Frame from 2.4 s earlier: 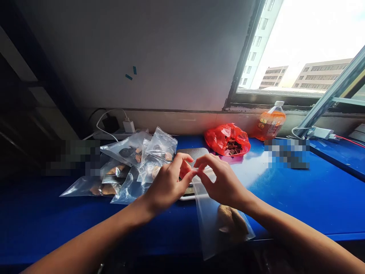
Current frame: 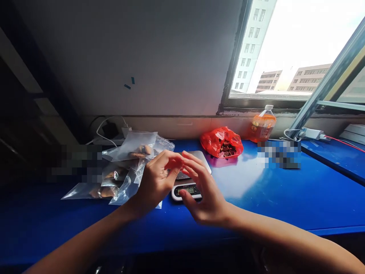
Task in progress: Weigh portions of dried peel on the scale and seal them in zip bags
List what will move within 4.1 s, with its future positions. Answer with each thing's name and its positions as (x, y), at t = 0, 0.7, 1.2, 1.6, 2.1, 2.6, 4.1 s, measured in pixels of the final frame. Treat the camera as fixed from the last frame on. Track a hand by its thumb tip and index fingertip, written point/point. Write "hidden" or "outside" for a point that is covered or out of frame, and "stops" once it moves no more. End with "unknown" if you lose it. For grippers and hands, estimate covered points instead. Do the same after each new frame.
left hand: (183, 163)/(184, 161) (185, 165)/(183, 161) (180, 159)/(185, 154) (189, 178)/(193, 178) (183, 172)/(190, 173) (182, 172)/(186, 178) (179, 168)/(179, 166)
right hand: (183, 191)/(184, 160) (187, 199)/(186, 160) (185, 192)/(184, 157) (195, 170)/(199, 156) (189, 179)/(194, 166) (186, 180)/(189, 168) (179, 201)/(177, 172)

